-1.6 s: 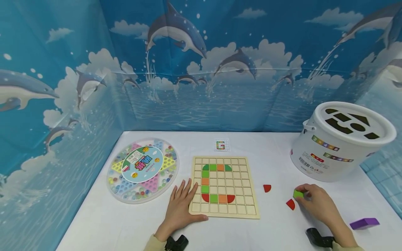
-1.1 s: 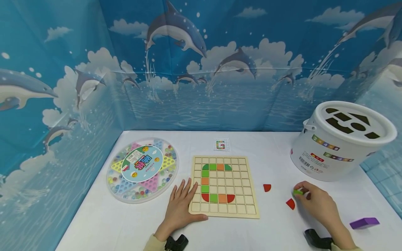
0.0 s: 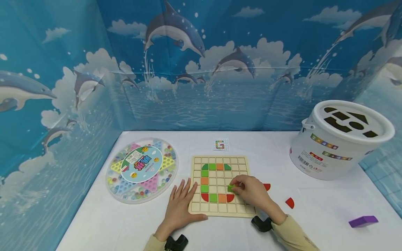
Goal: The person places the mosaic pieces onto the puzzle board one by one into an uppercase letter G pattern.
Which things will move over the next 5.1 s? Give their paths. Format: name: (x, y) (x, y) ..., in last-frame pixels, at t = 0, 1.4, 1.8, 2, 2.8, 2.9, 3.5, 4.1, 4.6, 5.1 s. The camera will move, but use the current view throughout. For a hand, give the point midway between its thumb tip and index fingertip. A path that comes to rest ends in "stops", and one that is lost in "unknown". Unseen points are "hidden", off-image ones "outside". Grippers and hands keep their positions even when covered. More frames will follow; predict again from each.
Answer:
red quarter-circle mosaic tile: (267, 187) (267, 187) (267, 187) (267, 188) (267, 184) (267, 184) (240, 178) (229, 181) stops
right hand: (237, 188) (249, 185) (271, 184) (274, 185) (271, 185) (270, 185) (245, 179) (234, 181) stops

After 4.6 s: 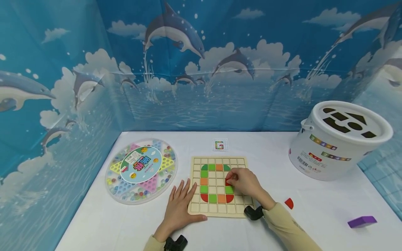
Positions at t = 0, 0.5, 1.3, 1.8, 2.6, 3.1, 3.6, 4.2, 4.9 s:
red quarter-circle mosaic tile: (290, 203) (290, 203) (290, 203) (290, 203) (287, 201) (283, 200) (278, 195) (251, 183) (222, 181)
right hand: (233, 181) (233, 181) (237, 186) (278, 188) (291, 204) (286, 202) (279, 197) (254, 185) (227, 180)

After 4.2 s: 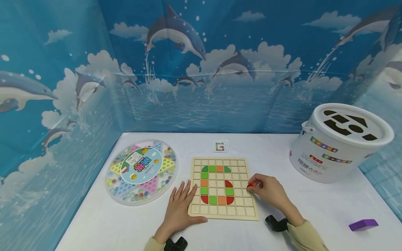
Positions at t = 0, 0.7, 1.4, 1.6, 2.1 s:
red quarter-circle mosaic tile: (251, 185) (222, 182) (221, 184) (221, 184) hidden
right hand: (255, 187) (228, 181) stops

